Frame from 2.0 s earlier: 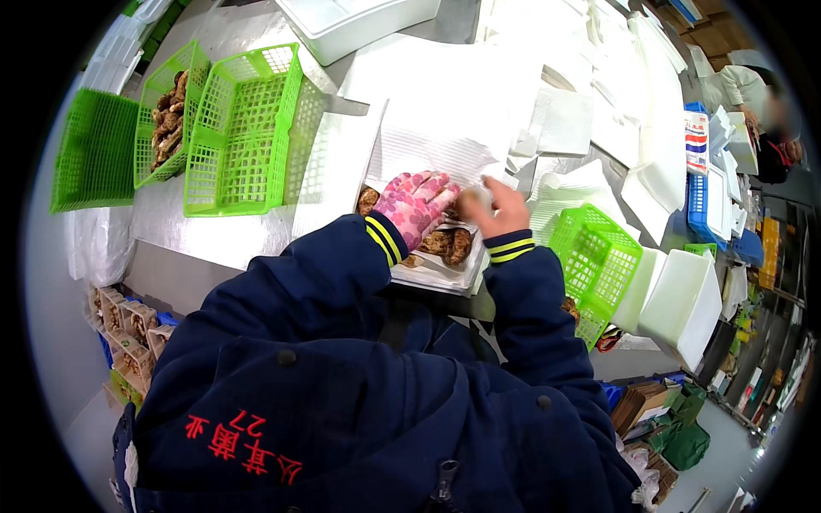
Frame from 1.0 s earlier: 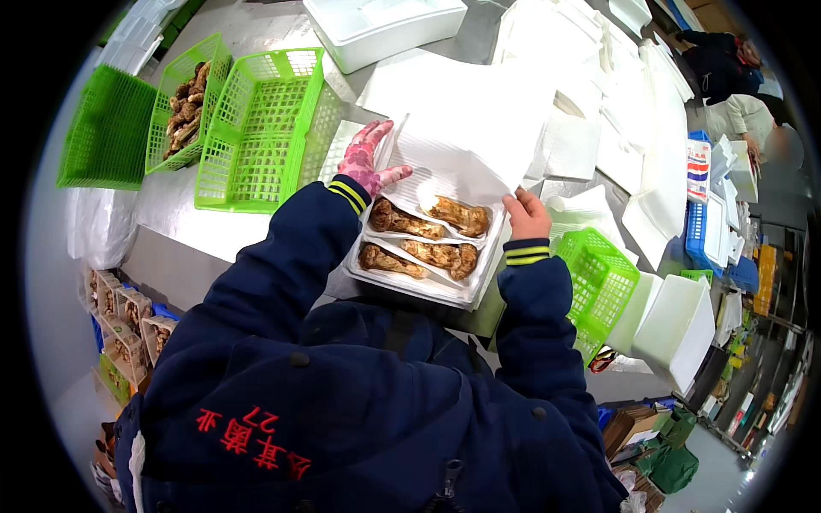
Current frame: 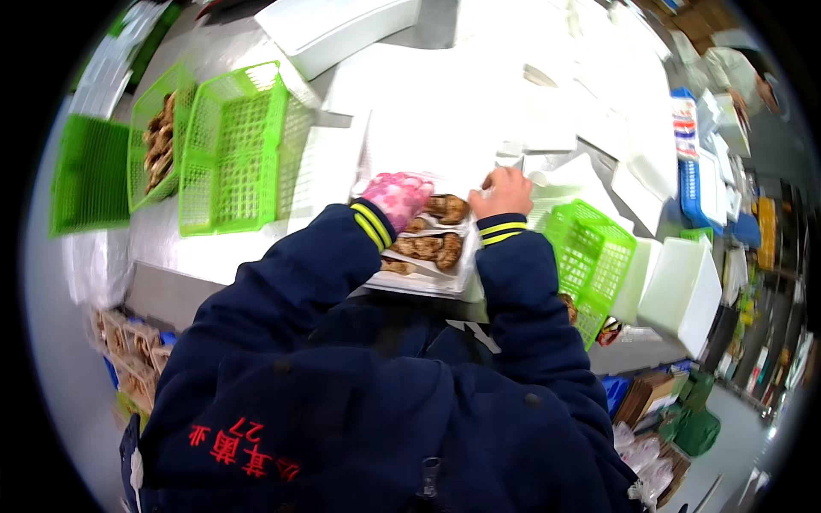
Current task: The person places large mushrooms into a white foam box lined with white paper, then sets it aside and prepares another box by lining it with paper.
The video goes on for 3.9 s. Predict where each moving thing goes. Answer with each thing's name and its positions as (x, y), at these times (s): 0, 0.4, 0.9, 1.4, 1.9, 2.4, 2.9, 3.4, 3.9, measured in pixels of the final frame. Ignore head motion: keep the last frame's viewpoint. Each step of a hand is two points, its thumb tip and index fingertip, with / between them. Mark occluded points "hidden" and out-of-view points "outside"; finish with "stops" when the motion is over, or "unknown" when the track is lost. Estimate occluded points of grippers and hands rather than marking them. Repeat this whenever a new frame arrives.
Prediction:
large mushroom with thick curved stem: hidden (574, 307) (558, 306) (550, 281) (395, 167) (389, 168) (398, 172) (556, 175) (567, 238)
left hand: (418, 203)/(429, 184) (401, 201)/(414, 183) (393, 200)/(398, 174) (381, 207)/(374, 187) (350, 187)/(347, 161) (354, 180)/(348, 151) (369, 184)/(362, 155) (374, 197)/(374, 174) (369, 196)/(373, 181)
right hand: (470, 192)/(484, 185) (517, 239)/(529, 220) (538, 336)/(553, 323) (553, 308)/(562, 283) (421, 182)/(422, 154) (403, 159)/(406, 156) (414, 184)/(420, 163) (572, 212)/(581, 200) (570, 306)/(581, 295)

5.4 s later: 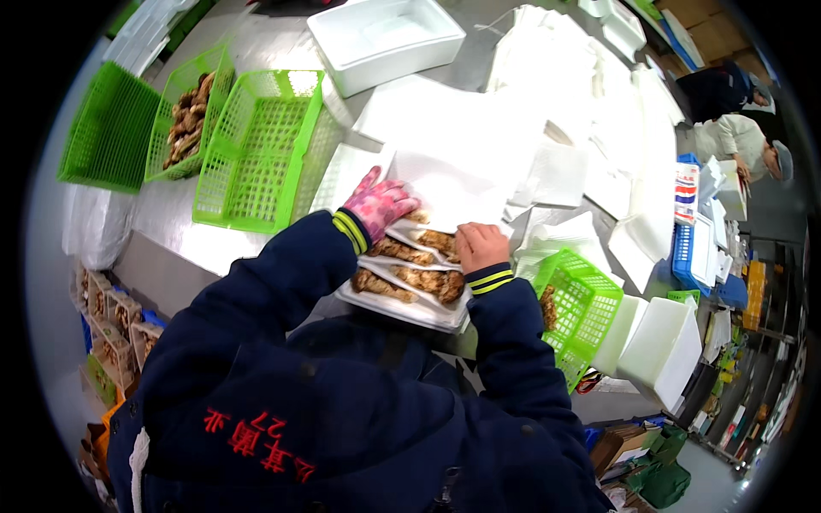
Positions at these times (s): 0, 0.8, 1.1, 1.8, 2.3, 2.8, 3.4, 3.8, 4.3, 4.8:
large mushroom with thick curved stem: hidden hidden hidden hidden hidden hidden (527, 219) (458, 206) (454, 204) (520, 204)
left hand: (383, 220)/(413, 204) (403, 189)/(392, 144) (404, 186)/(397, 152) (395, 176)/(392, 168) (407, 208)/(411, 197) (399, 205)/(410, 193) (404, 199)/(412, 189) (407, 201)/(414, 190) (404, 200)/(411, 190) (401, 196)/(408, 188)
right hand: (458, 236)/(460, 227) (488, 198)/(488, 188) (490, 217)/(490, 202) (479, 224)/(485, 222) (480, 239)/(483, 224) (541, 298)/(557, 278) (524, 232)/(554, 215) (479, 224)/(497, 201) (467, 223)/(483, 199) (531, 222)/(546, 202)

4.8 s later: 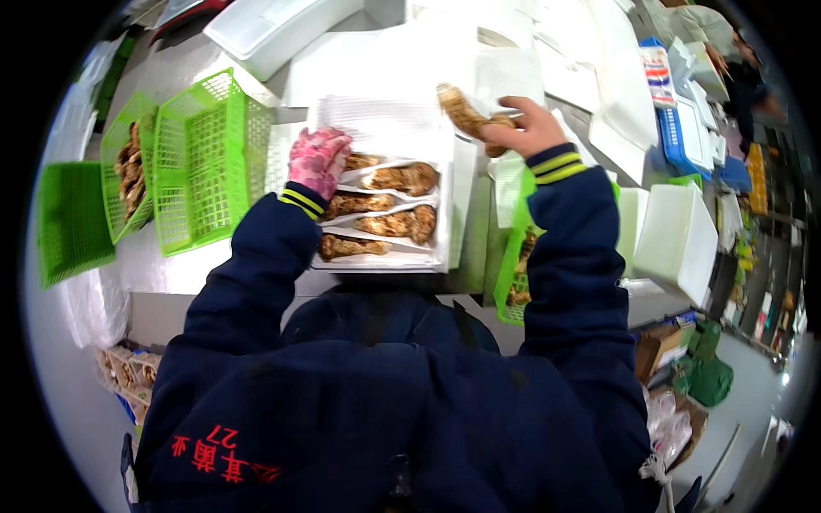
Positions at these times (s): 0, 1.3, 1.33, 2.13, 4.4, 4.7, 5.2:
large mushroom with thick curved stem: (472, 117) (538, 223) stops
brown mushroom with round cap: hidden (525, 193) (511, 182) (419, 145) (427, 109) (419, 139) (422, 148)
left hand: (345, 150)/(349, 140) (425, 181)/(428, 150) (432, 181)/(436, 155) (402, 154)/(411, 135) (410, 135)/(416, 114) (400, 151)/(408, 136) (406, 162)/(436, 135)
right hand: (487, 131)/(502, 107) (528, 198)/(548, 173) (514, 189)/(534, 161) (493, 172)/(490, 163) (480, 169)/(495, 139) (490, 175)/(486, 165) (479, 138)/(475, 133)

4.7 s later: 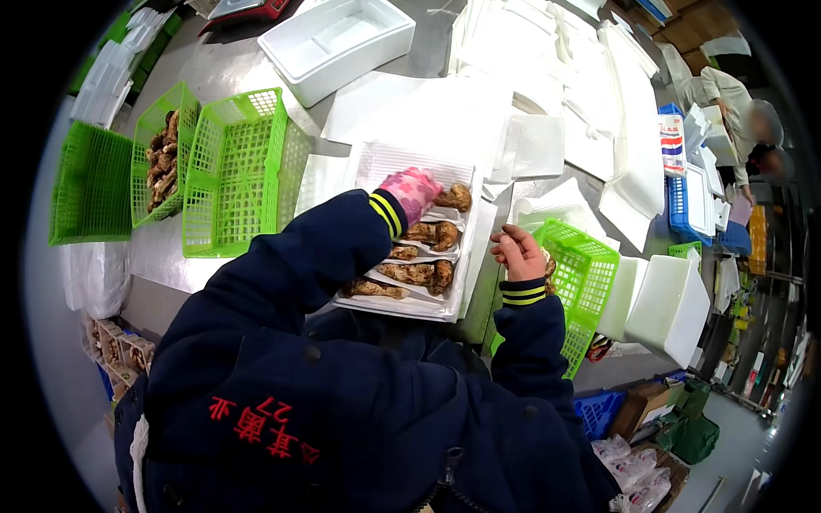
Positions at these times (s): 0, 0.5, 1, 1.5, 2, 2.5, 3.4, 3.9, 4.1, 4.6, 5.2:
white ribbed paper liner: (417, 167) (417, 167) (419, 174) (414, 185) (415, 173) (418, 167) (414, 153) (414, 153) (414, 153) (414, 153) (421, 162)
mushroom with pale white stem: (516, 351) (516, 351) (516, 351) (516, 351) (516, 351) (516, 351) (554, 258) (384, 177) stops
left hand: (426, 203)/(435, 190) (431, 215)/(461, 194) (391, 168)/(385, 141) (369, 173)/(353, 155) (430, 209)/(447, 193) (378, 210)/(379, 189) (348, 191)/(355, 170) (350, 191)/(349, 175) (365, 190)/(365, 161) (358, 186)/(352, 160) (373, 162)/(372, 142)
right hand: (505, 238)/(502, 228) (499, 202)/(496, 196) (468, 183)/(474, 171) (469, 191)/(474, 196) (463, 190)/(474, 179) (438, 204)/(440, 199) (556, 259)/(568, 247) (411, 193)/(412, 176) (409, 196)/(407, 179) (440, 182)/(441, 163) (464, 176)/(472, 174)

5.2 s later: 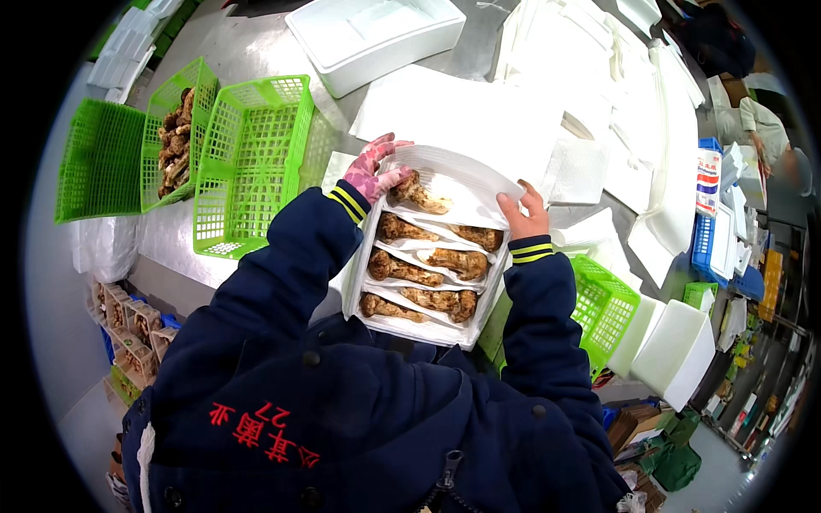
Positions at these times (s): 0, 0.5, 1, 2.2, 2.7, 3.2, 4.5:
white ribbed paper liner: (459, 180) (450, 195) (455, 196) (467, 213) stops
folded white paper sheet: hidden hidden hidden (563, 125) (493, 128) (471, 159) (461, 191)
left hand: (406, 172)/(407, 148) (399, 169)/(393, 172) (417, 207)/(424, 189) (446, 172)/(434, 85) (427, 116)/(433, 109) (406, 85)/(420, 113) (422, 203)/(422, 191)
right hand: (501, 199)/(510, 195) (496, 214)/(506, 220) (473, 233)/(476, 220) (567, 194)/(573, 183) (581, 191)/(568, 153) (563, 173)/(550, 160) (476, 242)/(493, 217)

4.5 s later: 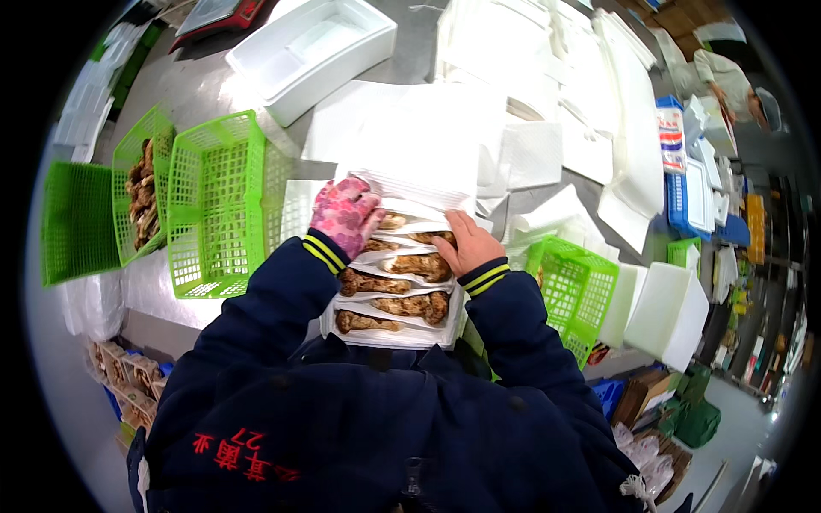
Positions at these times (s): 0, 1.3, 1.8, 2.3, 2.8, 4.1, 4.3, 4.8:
large mushroom with thick curved stem: hidden (407, 194) (416, 195) (434, 199) (426, 200) stops
folded white paper sheet: (410, 195) (397, 181) (397, 181) (397, 181) (397, 181) (416, 177) stops
left hand: (378, 214)/(376, 202) (375, 210)/(375, 193) (373, 211)/(377, 190) (433, 214)/(445, 189) (418, 173)/(419, 143) (376, 196)/(384, 174) (380, 192)/(377, 183) (384, 181)/(378, 171)
right hand: (439, 242)/(452, 214) (449, 206)/(455, 180) (458, 213)/(466, 192) (457, 215)/(466, 193) (476, 186)/(482, 170) (466, 204)/(466, 191) (467, 196)/(472, 192) (466, 186)/(473, 190)

